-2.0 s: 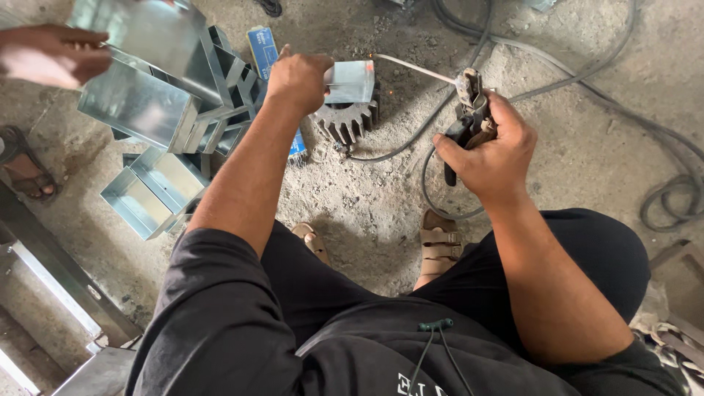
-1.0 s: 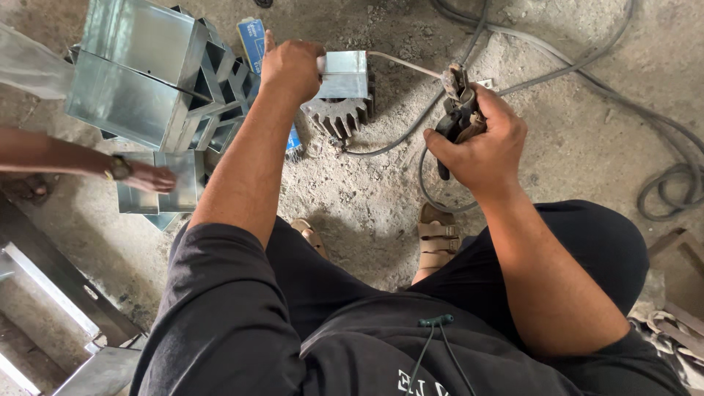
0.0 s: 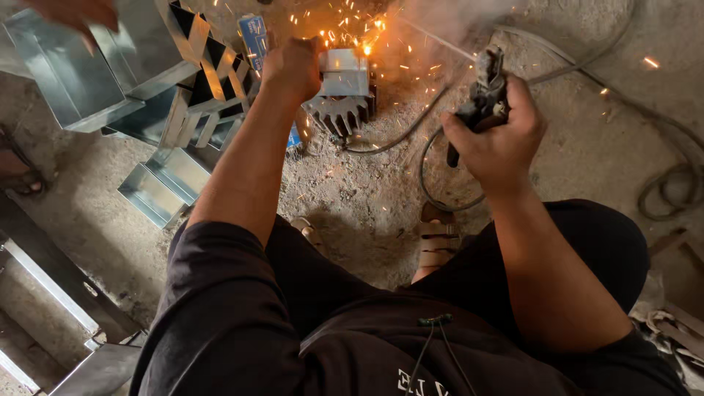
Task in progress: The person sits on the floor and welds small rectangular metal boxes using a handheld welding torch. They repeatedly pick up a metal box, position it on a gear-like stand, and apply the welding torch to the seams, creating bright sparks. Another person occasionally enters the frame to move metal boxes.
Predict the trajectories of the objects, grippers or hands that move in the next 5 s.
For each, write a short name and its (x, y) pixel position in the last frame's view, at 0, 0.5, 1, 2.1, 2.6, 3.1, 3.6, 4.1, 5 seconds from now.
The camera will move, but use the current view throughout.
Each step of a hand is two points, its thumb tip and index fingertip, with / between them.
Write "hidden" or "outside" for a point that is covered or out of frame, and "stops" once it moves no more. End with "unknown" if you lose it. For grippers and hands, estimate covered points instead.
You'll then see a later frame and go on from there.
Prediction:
welding electrode holder with rod: (481, 101) (484, 98) (472, 106) (463, 126) (460, 124) (462, 121) (465, 118) (461, 118) (548, 87)
small galvanized metal box: (343, 73) (325, 81) (315, 95) (335, 89) (337, 87) (341, 83) (341, 83) (343, 81) (336, 107)
left hand: (313, 76)/(312, 51) (300, 105)/(315, 98) (299, 115)/(299, 121) (311, 96)/(309, 79) (311, 95)/(308, 70) (310, 82)/(307, 57) (314, 94)/(308, 68) (312, 93)/(306, 75) (313, 105)/(318, 105)
right hand: (451, 111)/(479, 94) (448, 110)/(480, 86) (443, 115)/(472, 91) (441, 137)/(460, 109) (437, 138)/(454, 112) (445, 137)/(456, 102) (441, 131)/(460, 115) (441, 133)/(456, 104) (531, 74)/(555, 66)

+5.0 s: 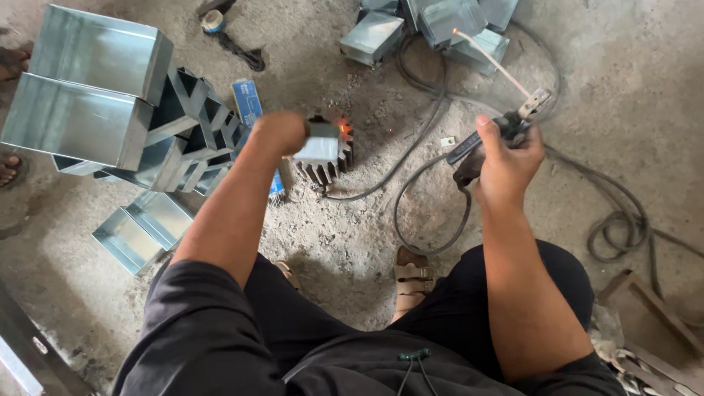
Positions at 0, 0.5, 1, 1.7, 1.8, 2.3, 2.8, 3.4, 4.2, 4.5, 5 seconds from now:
welding electrode holder with rod: (500, 130) (479, 124) (434, 153) (462, 124) (449, 137) (427, 151) (423, 152) (424, 151) (498, 121) (506, 120) (512, 124)
small galvanized metal box: (319, 143) (321, 129) (324, 120) (327, 117) (329, 118) (328, 118) (329, 119) (329, 118) (327, 121) (334, 131) (373, 9)
left hand: (298, 140)/(302, 140) (300, 131)/(309, 112) (303, 122)/(311, 104) (306, 119)/(315, 96) (307, 120)/(315, 97) (307, 121)/(315, 100) (306, 121)/(315, 100) (305, 112)/(304, 98) (310, 121)/(314, 105) (313, 127)/(316, 118) (332, 73)/(332, 47)
right hand: (486, 119)/(505, 113) (454, 125)/(475, 116) (411, 161)/(430, 145) (434, 126)/(456, 118) (423, 142)/(443, 135) (407, 161)/(422, 145) (405, 161)/(419, 145) (407, 162)/(419, 140) (485, 113)/(497, 107) (497, 107)/(511, 104) (548, 98)/(527, 103)

